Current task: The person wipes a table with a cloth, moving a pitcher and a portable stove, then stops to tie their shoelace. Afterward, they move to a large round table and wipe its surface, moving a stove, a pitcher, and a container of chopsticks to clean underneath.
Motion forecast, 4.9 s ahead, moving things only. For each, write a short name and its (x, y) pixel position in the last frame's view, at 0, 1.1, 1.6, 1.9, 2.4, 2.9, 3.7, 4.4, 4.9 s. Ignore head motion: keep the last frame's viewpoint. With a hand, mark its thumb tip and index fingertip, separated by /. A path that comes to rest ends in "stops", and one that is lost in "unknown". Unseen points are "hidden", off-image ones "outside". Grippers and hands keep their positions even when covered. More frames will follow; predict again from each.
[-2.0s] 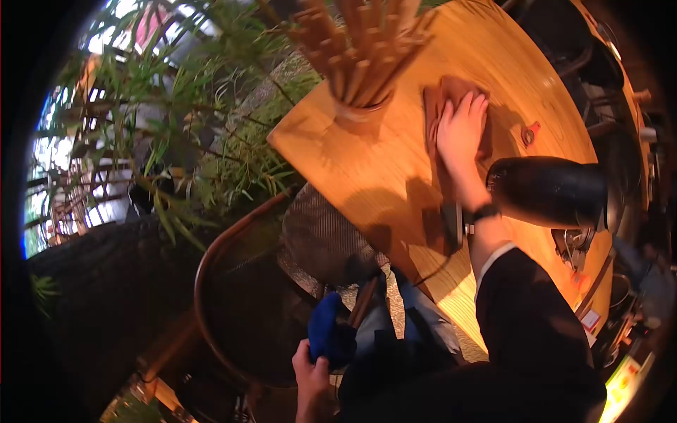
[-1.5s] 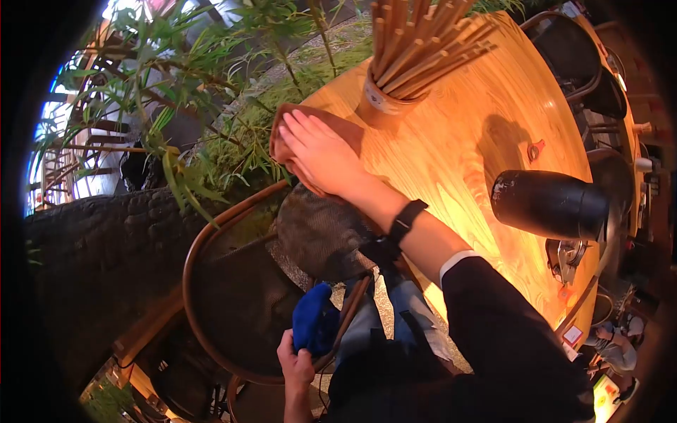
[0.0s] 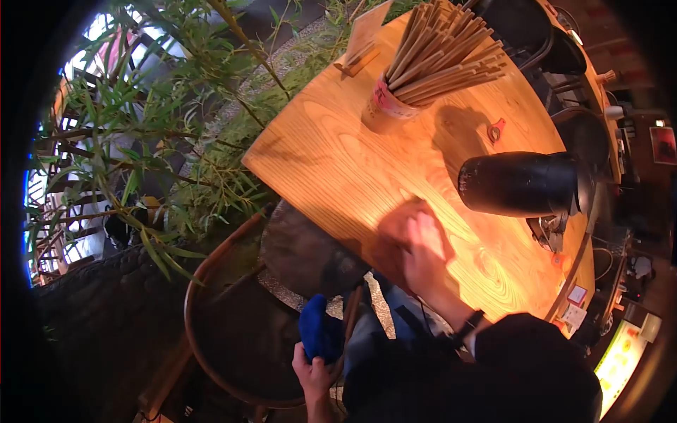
brown cloth: (413, 235) hidden hidden hidden (503, 273) (509, 213) (501, 213) (471, 173) (490, 216)
blue cloth: (320, 330) hidden hidden hidden (504, 233) (487, 223) hidden hidden hidden
black thermos pitcher: (524, 184) (524, 184) (519, 180) (516, 178) (510, 174) (490, 167) (426, 236) (405, 240) (397, 238)

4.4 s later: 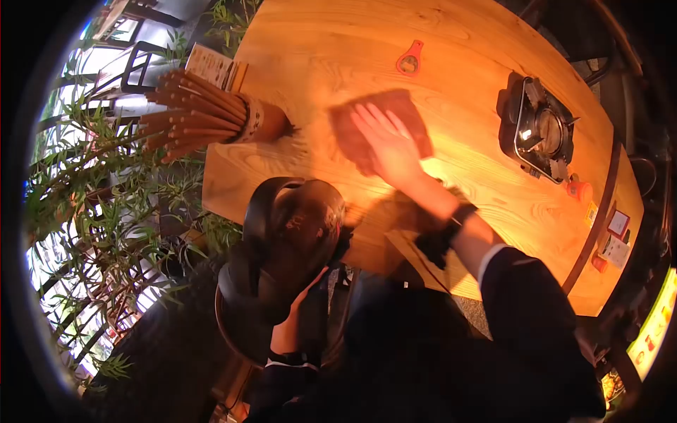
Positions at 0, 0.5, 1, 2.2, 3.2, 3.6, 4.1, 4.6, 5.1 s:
brown cloth: (380, 130) (428, 169) (446, 140) (469, 118) outside (300, 34) outside outside outside
blue cloth: hidden hidden (330, 230) (408, 111) (266, 252) hidden hidden hidden hidden
black thermos pitcher: (288, 243) (280, 244) (294, 158) stops
left hand: (328, 270)/(309, 244) (325, 257)/(311, 234) (335, 216)/(310, 204) (405, 66)/(390, 67) (253, 237)/(231, 223) (268, 220)/(262, 209) (276, 208)/(262, 206) (272, 217)/(250, 218) (265, 208)/(263, 216)
right hand: (366, 159)/(353, 127) (427, 187)/(413, 158) (440, 150)/(438, 117) (457, 129)/(456, 93) (312, 2)/outside (304, 40)/(277, 40) outside outside outside

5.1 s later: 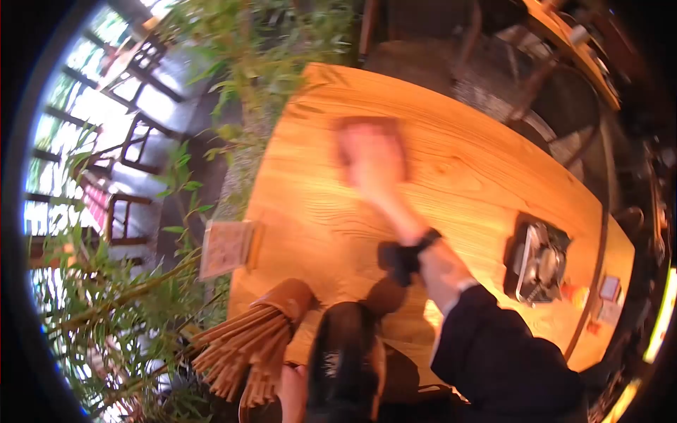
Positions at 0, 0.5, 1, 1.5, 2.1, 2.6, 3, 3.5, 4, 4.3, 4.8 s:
brown cloth: (371, 150) (510, 152) (443, 293) (427, 305) (429, 357) (436, 353) (525, 362) (479, 376) (554, 358) (589, 283) (579, 187)
blue cloth: hidden hidden hidden hidden (306, 388) outside (321, 364) (381, 391) (435, 406) (462, 412) (467, 411)
red bottle opener: hidden hidden hidden hidden hidden (336, 411) (325, 389) (311, 361) hidden hidden hidden
left hand: (298, 366)/(295, 370) (294, 363)/(285, 360) (298, 368)/(285, 362) (295, 372)/(280, 359) (297, 360)/(289, 346) (328, 411)/(326, 401) (287, 346)/(277, 338) (369, 414)/(366, 413) (451, 396)/(429, 389) (469, 392)/(438, 392) (476, 386)/(451, 386)
right hand: (362, 154)/(360, 141) (493, 143)/(504, 129) (438, 310)/(429, 290) (421, 325)/(406, 316) (420, 379)/(409, 371) (429, 370)/(421, 367) (517, 371)/(523, 358) (459, 396)/(464, 387) (542, 369)/(552, 357) (579, 288)/(589, 273) (573, 189)/(575, 172)

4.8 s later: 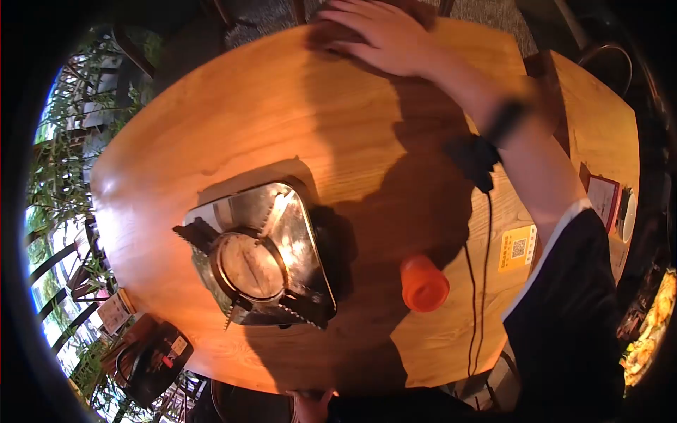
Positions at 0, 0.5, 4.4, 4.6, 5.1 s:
brown cloth: (368, 26) (459, 127) hidden hidden hidden
blue cloth: (337, 409) (339, 410) hidden outside outside
left hand: (327, 388)/(301, 382) (330, 391)/(287, 390) unknown
right hand: (340, 44)/(327, 10) (458, 139)/(444, 99) unknown

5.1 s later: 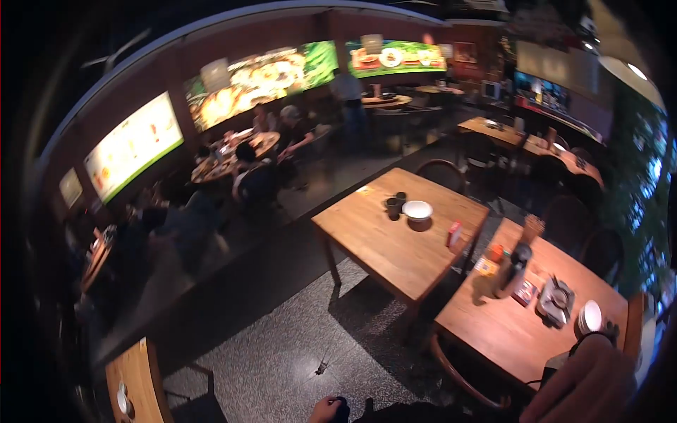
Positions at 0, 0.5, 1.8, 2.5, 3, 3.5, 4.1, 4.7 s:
blue cloth: (340, 408) (289, 361) hidden hidden hidden hidden hidden hidden
left hand: (340, 402)/(337, 400) (288, 339)/(289, 346) (286, 317)/(285, 318) (288, 318)/(291, 319) (288, 320)/(289, 319) (285, 318)/(287, 319) (294, 310)/(296, 312) (292, 316)/(291, 319)

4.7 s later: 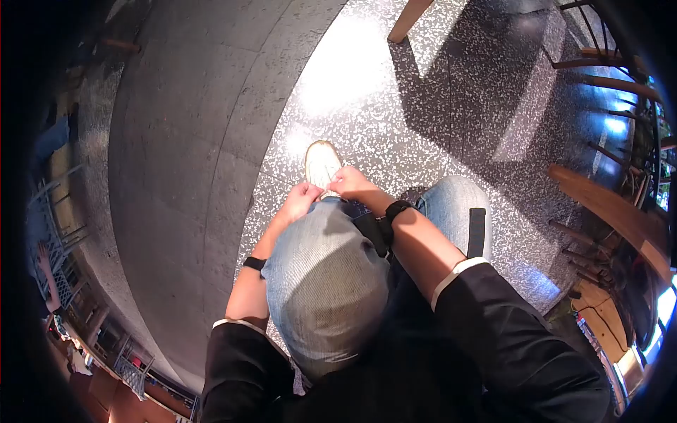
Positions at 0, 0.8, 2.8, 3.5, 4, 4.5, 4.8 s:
left hand: (320, 186)/(322, 194) (328, 190)/(323, 189) (145, 363)/(159, 355) unknown

